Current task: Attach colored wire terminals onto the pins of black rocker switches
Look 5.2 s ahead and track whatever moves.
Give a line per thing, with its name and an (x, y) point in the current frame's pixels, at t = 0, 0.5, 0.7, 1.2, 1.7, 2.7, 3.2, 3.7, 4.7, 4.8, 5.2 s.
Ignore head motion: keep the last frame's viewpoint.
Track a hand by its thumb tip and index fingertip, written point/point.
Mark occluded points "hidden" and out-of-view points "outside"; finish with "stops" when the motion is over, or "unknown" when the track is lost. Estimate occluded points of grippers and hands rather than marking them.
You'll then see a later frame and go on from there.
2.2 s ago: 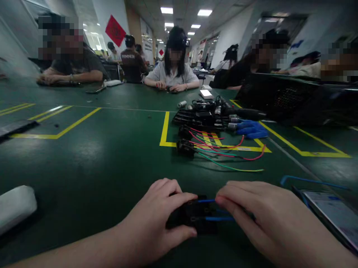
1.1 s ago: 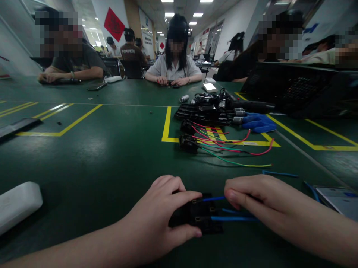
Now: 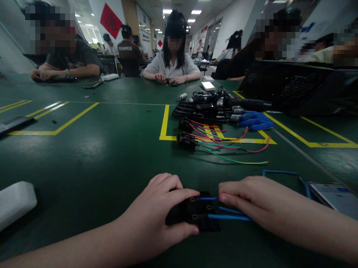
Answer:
long bent dark blue wire: (260, 194) (264, 192) (263, 192) (266, 191) (263, 196) (266, 192) (264, 191) (264, 195) (263, 187) (261, 184) (251, 182)
right hand: (216, 195)/(233, 214) (219, 198)/(238, 221) (219, 198)/(238, 218) (221, 196)/(235, 218) (219, 199)/(231, 216) (223, 200)/(243, 223) (221, 198)/(241, 219) (217, 197)/(234, 215) (219, 192)/(241, 211) (225, 183)/(250, 206) (221, 181)/(206, 176)

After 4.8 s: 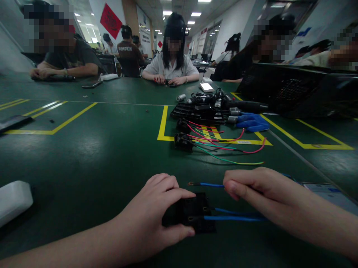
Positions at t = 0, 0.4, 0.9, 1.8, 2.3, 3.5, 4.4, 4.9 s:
long bent dark blue wire: (255, 184) (246, 182) stops
left hand: (185, 231)/(196, 202) (185, 228)/(195, 201) (181, 225)/(195, 202) (186, 232)/(193, 204) (186, 232)/(193, 205) (187, 232)/(191, 204) stops
right hand: (219, 182)/(244, 205) (217, 181)/(202, 176) (216, 213)/(225, 228) (226, 211)/(225, 229) (223, 211)/(228, 232) (221, 209)/(231, 228) (223, 211)/(234, 227) (223, 207)/(235, 227)

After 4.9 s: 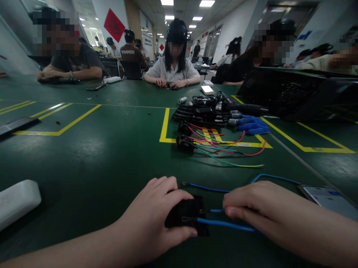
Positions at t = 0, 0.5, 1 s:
short thin blue wire: (227, 211) (227, 212) (233, 194)
right hand: (224, 208)/(236, 228) (222, 210)/(229, 225) (229, 187)/(233, 208)

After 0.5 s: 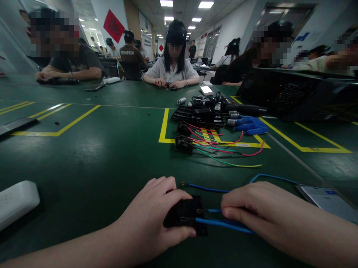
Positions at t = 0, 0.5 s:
short thin blue wire: (225, 211) (231, 193)
right hand: (221, 210)/(228, 225) (227, 187)/(231, 207)

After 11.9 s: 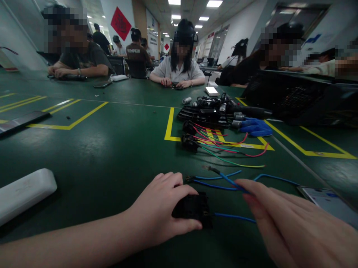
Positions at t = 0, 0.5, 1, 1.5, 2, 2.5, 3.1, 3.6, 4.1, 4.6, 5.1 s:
long blue wire: (271, 224) (271, 224) (271, 235) (271, 228) (279, 228) (279, 228) (279, 226) (275, 227) (278, 226) (282, 226) (274, 224)

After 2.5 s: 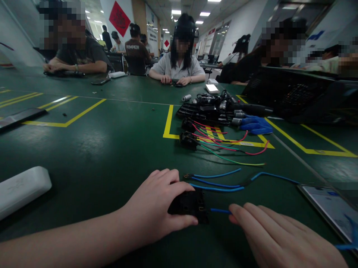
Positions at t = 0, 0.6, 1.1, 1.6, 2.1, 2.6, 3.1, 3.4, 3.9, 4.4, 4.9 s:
long blue wire: (279, 227) (278, 225) (274, 226) (277, 225) (281, 225) (273, 222) (274, 222) (274, 222) (273, 223) (277, 222) (269, 224)

